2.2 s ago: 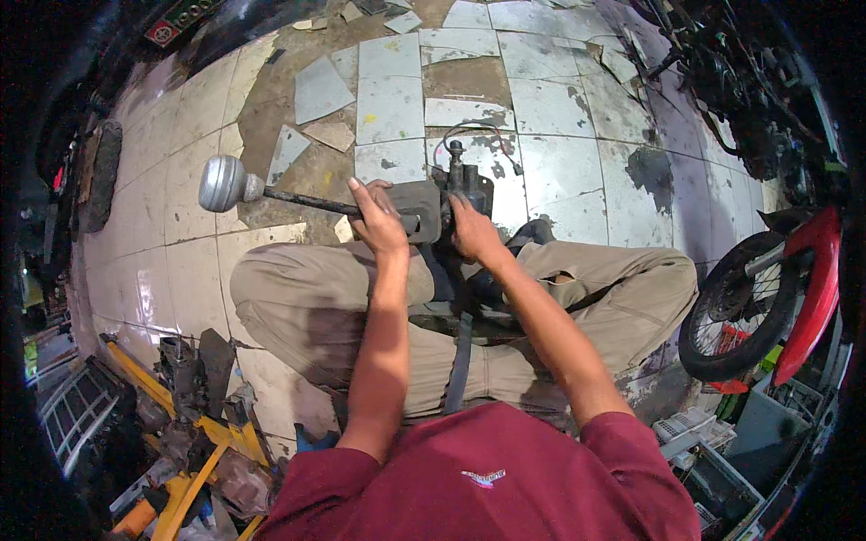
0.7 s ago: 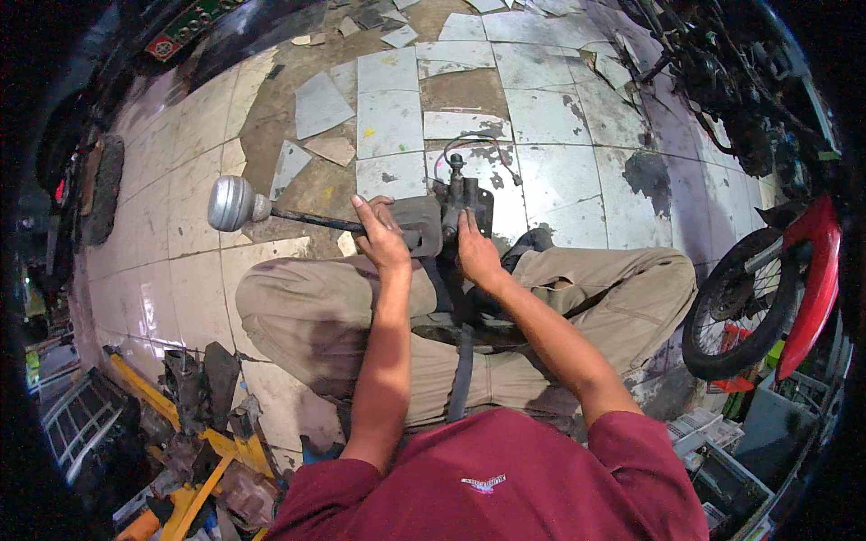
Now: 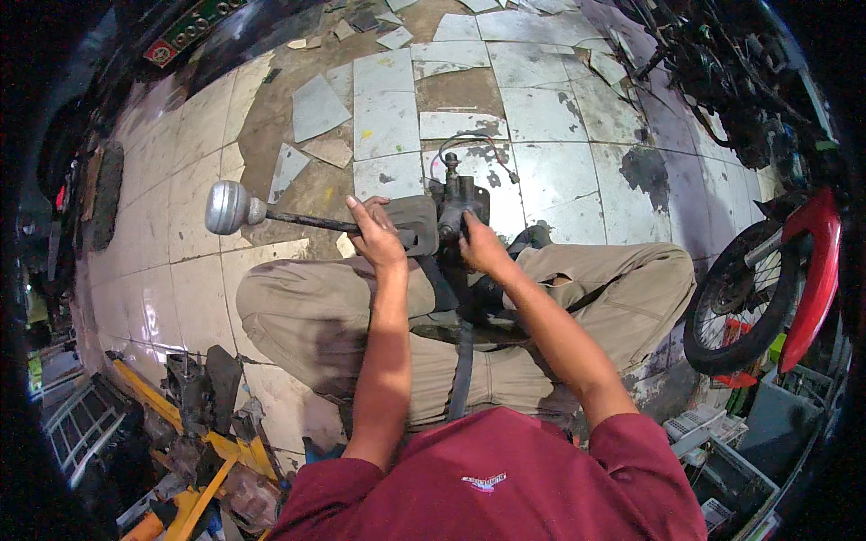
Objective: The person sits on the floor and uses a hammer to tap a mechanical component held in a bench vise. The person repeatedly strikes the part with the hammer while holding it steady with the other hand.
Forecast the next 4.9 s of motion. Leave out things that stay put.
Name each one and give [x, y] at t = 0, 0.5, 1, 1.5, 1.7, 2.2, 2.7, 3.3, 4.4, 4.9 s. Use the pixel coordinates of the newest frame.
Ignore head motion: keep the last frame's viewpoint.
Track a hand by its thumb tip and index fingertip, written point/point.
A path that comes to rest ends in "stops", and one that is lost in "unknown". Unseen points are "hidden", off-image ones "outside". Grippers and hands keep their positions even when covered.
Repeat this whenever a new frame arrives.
right hand: [465, 233]/[471, 210] [467, 235]/[472, 211] [453, 261]/[466, 220] [455, 257]/[463, 215] [460, 249]/[466, 208] [463, 257]/[464, 212] [463, 261]/[462, 216] [454, 262]/[464, 219] [464, 231]/[467, 201] [466, 219]/[467, 207]

